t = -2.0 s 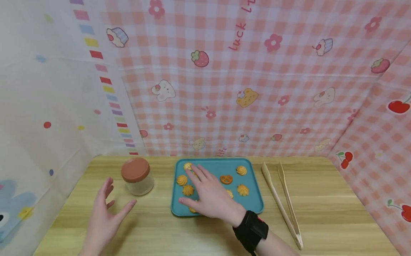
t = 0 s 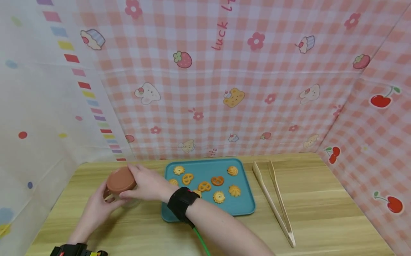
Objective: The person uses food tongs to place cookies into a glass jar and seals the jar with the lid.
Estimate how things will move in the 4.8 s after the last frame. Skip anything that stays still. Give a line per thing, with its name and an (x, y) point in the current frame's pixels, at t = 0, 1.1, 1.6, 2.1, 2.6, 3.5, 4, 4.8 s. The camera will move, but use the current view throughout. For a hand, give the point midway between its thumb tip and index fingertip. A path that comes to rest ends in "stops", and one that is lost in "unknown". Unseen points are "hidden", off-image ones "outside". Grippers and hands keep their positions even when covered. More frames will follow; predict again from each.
clear glass jar: (125, 192) (178, 220) (195, 233) (197, 234) (198, 236) (196, 237) stops
round reddish-brown jar lid: (121, 181) (177, 207) (195, 221) (197, 223) (199, 227) (197, 228) stops
left hand: (125, 182) (175, 209) (197, 224) stops
right hand: (126, 176) (179, 204) (196, 217) (197, 220) (198, 220) (185, 222) stops

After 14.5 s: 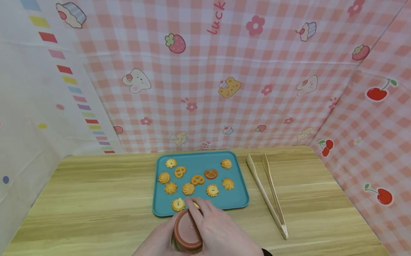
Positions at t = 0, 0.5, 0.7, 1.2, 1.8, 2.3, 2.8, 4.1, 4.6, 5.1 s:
round reddish-brown jar lid: (190, 228) (191, 228) (191, 228) (190, 229) (190, 228) (191, 228) (191, 228) (211, 215) (229, 217) (229, 221)
right hand: (182, 220) (183, 220) (184, 220) (182, 222) (180, 219) (182, 220) (182, 222) (202, 211) (221, 211) (221, 215)

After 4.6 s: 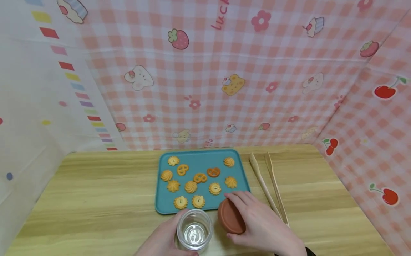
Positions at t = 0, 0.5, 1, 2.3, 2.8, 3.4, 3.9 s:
round reddish-brown jar lid: (232, 216) (232, 220) (231, 226) (229, 232) stops
right hand: (223, 210) (224, 213) (224, 221) (221, 232) (218, 229) (222, 195) (253, 183)

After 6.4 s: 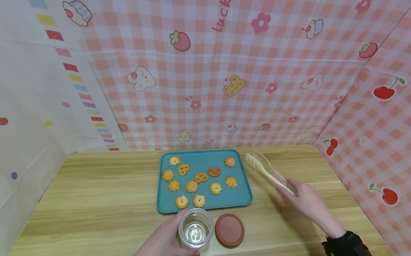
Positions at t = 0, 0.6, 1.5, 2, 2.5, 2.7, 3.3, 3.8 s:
beige food tongs: (275, 178) (268, 192) (260, 194) (260, 193) (259, 192) (260, 191) (254, 193) (244, 205)
golden star-shaped cookie: (231, 182) (231, 182) (231, 182) (232, 181) (232, 181) (232, 180) (223, 184) (208, 202)
right hand: (275, 182) (267, 192) (260, 195) (260, 196) (260, 195) (260, 194) (261, 199) (253, 207)

